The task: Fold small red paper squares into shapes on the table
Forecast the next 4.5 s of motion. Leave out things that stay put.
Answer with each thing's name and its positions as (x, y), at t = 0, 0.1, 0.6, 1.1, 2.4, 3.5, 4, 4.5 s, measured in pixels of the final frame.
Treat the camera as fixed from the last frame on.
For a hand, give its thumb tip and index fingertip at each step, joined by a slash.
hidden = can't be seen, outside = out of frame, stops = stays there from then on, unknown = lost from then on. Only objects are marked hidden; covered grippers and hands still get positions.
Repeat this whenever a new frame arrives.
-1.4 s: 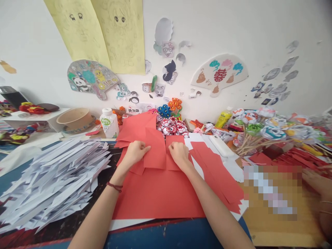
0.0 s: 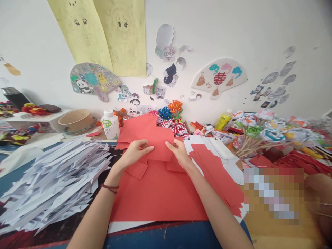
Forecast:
left hand: (153, 145)/(145, 150) (153, 142)/(150, 147) (149, 140)/(151, 135) (151, 150)/(163, 141) (158, 143)/(156, 139) stops
right hand: (167, 142)/(164, 140) (166, 145)/(162, 143) (164, 148)/(164, 146) (173, 138)/(167, 139) (172, 139)/(172, 140) stops

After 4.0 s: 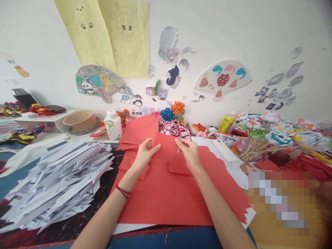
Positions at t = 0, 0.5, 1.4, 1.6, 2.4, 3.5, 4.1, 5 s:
small red paper sheet: (164, 147) (164, 147) (164, 149) (162, 151) (163, 150) (166, 146) (170, 168) (173, 157)
left hand: (162, 144)/(160, 141) (162, 144)/(160, 141) (156, 142)/(154, 146) (154, 141)/(152, 144) (153, 140)/(152, 146) (153, 145)/(153, 150) (162, 154)/(161, 159) (158, 146)/(158, 151)
right hand: (177, 139)/(175, 143) (177, 139)/(175, 142) (177, 141)/(176, 143) (175, 142)/(174, 145) (175, 142)/(175, 144) (180, 140)/(179, 143) (169, 151)/(169, 153) (178, 143)/(178, 145)

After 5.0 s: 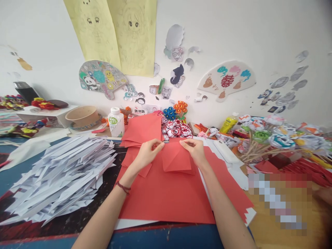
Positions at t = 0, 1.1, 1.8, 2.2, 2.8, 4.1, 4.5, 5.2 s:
small red paper sheet: (176, 156) (165, 152) (167, 155) (174, 152) (170, 168) (170, 170) (167, 162) (164, 160)
left hand: (162, 145)/(162, 149) (156, 139)/(154, 143) (161, 141)/(160, 147) (159, 138)/(161, 141) (165, 150)/(166, 152) (171, 149)/(170, 153) (164, 149)/(160, 153) (160, 150)/(153, 153)
right hand: (182, 143)/(181, 144) (182, 144)/(179, 146) (176, 150)/(172, 140) (176, 145)/(181, 150) (171, 154)/(173, 158) (173, 150)/(171, 153) (177, 146)/(177, 150) (175, 149)/(178, 154)

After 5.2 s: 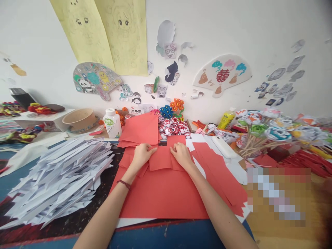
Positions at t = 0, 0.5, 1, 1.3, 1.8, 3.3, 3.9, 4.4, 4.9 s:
small red paper sheet: (161, 158) (160, 158) (153, 135) (151, 143) (160, 145) (160, 152) (161, 153) (161, 155) (160, 156)
left hand: (156, 148)/(150, 153) (154, 160)/(146, 161) (149, 140)/(139, 146) (148, 143)/(139, 148) (153, 141)/(151, 137) (164, 150)/(159, 152) (165, 151)/(157, 156) (165, 150)/(163, 153) (165, 152)/(159, 154)
right hand: (172, 147)/(175, 152) (174, 149)/(175, 153) (172, 151)/(173, 149) (171, 147)/(172, 145) (166, 148)/(167, 147) (167, 145)/(174, 152) (168, 146)/(172, 154) stops

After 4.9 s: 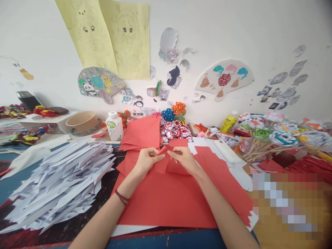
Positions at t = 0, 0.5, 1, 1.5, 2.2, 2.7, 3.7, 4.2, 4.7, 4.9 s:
small red paper sheet: (162, 160) (162, 160) (161, 164) (164, 162) (172, 150) (166, 162) (176, 149) (168, 161) (168, 162) (156, 151)
left hand: (167, 155)/(161, 158) (165, 152)/(164, 156) (163, 149)/(160, 154) (164, 150)/(156, 160) (164, 152)/(164, 156) (164, 155)/(164, 160) (154, 151)/(154, 155) (160, 153)/(157, 158) (157, 152)/(156, 158) (147, 144)/(147, 149)
right hand: (169, 151)/(173, 159) (169, 152)/(172, 160) (167, 155)/(171, 163) (169, 153)/(173, 161) (178, 144)/(180, 153) (170, 153)/(183, 156) (183, 141)/(190, 150) (171, 154)/(170, 155) (176, 159)/(174, 161) (180, 153)/(180, 155)

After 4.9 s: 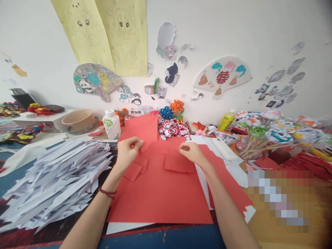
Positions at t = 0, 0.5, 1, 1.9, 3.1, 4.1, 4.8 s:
small red paper sheet: (153, 149) (172, 150) (170, 149) (169, 150) (164, 160) (161, 171) (162, 171)
left hand: (144, 142)/(144, 147) (164, 151)/(163, 149) (169, 160)/(168, 143) (166, 158)/(168, 150) (160, 150)/(152, 156) (161, 155)/(162, 156) (162, 152)/(163, 154)
right hand: (177, 151)/(177, 153) (170, 145)/(167, 144) (167, 147)/(166, 145) (168, 151)/(164, 142) (169, 152)/(167, 152) (164, 155)/(164, 159) (165, 153)/(164, 157)

